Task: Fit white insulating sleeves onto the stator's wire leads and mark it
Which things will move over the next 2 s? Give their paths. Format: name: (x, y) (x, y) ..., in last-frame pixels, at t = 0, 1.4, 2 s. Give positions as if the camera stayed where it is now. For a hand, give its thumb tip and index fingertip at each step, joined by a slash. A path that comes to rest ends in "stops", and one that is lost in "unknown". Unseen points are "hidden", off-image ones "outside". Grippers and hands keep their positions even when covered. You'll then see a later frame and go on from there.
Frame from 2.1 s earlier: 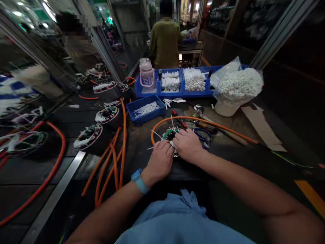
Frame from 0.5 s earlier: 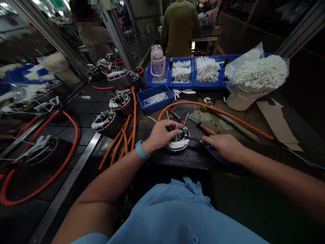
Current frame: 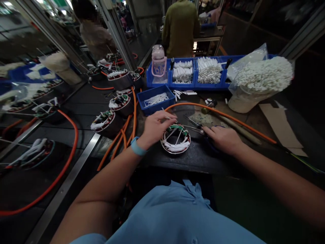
blue-handled cutters: (206, 134) (204, 144) (195, 145)
bunch of white zip tie ends: (167, 115) (168, 139) (159, 137)
left hand: (176, 119)/(176, 119) (169, 144)/(177, 134) (165, 134)/(165, 140)
right hand: (209, 134)/(203, 129) (211, 145)/(201, 140) (198, 145)/(192, 142)

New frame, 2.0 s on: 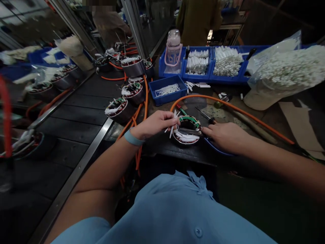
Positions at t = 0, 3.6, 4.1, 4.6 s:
stator with orange cable: (187, 130) (150, 123) (111, 119) (156, 126)
left hand: (181, 121)/(179, 127) (101, 121)/(123, 130) (77, 128)/(91, 112) (156, 129)/(158, 132)
right hand: (210, 137)/(204, 133) (161, 157)/(161, 141) unknown

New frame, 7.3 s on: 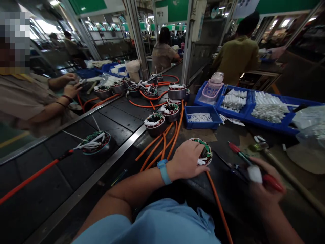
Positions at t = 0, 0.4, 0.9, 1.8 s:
stator with orange cable: (199, 152) (198, 151) (180, 98) (167, 101)
red and green marker: (254, 167) (216, 132) stops
red marker cap: (233, 147) (211, 135) stops
left hand: (213, 175)/(207, 153) (205, 171)/(198, 160) (184, 90)/(178, 94) (154, 103)/(157, 100)
right hand: (247, 169)/(246, 158) (216, 189)/(218, 169) (225, 188)/(218, 174) (225, 153)/(222, 155)

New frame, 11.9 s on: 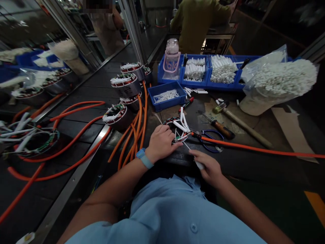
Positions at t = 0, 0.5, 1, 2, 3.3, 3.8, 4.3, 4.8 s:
stator with orange cable: (175, 131) (175, 131) (170, 133) (171, 132) (174, 130) (168, 130) (170, 134) (170, 133)
white zip tie: (187, 146) (185, 137) (185, 140) (186, 147) hidden hidden hidden hidden
left hand: (182, 143)/(177, 138) (182, 138)/(185, 137) (182, 143)/(183, 143) (182, 146)/(180, 139) (189, 150)/(176, 138) (180, 139)/(177, 125) (167, 143)/(169, 135) (170, 142)/(175, 134)
right hand: (197, 164)/(193, 162) (186, 147)/(188, 140) (187, 151)/(188, 145) (191, 152)/(190, 157) (249, 131)/(247, 126) (197, 124)/(196, 114) (187, 141)/(180, 127) (178, 140)/(175, 138)

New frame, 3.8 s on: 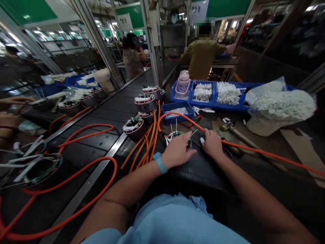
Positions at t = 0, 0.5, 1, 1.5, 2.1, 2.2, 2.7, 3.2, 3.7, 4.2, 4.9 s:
white insulating sleeve: hidden hidden hidden hidden hidden hidden hidden hidden hidden (207, 108) (211, 137)
left hand: (190, 150)/(188, 137) (178, 154)/(180, 147) (180, 153)/(185, 146) (183, 155)/(186, 146) (186, 158)/(183, 147) (186, 157)/(183, 148) (179, 162)/(185, 147) (183, 150)/(183, 147) (185, 157)/(184, 150) (187, 152)/(185, 148) (190, 155)/(188, 145)
right hand: (205, 139)/(204, 129) (196, 154)/(190, 140) (188, 151)/(186, 150) (189, 153)/(185, 152) (186, 153)/(182, 153) (187, 154)/(181, 153) (190, 148)/(187, 148) (189, 159)/(185, 147) (191, 150)/(185, 148) (210, 113)/(208, 112) (212, 135)/(210, 132)

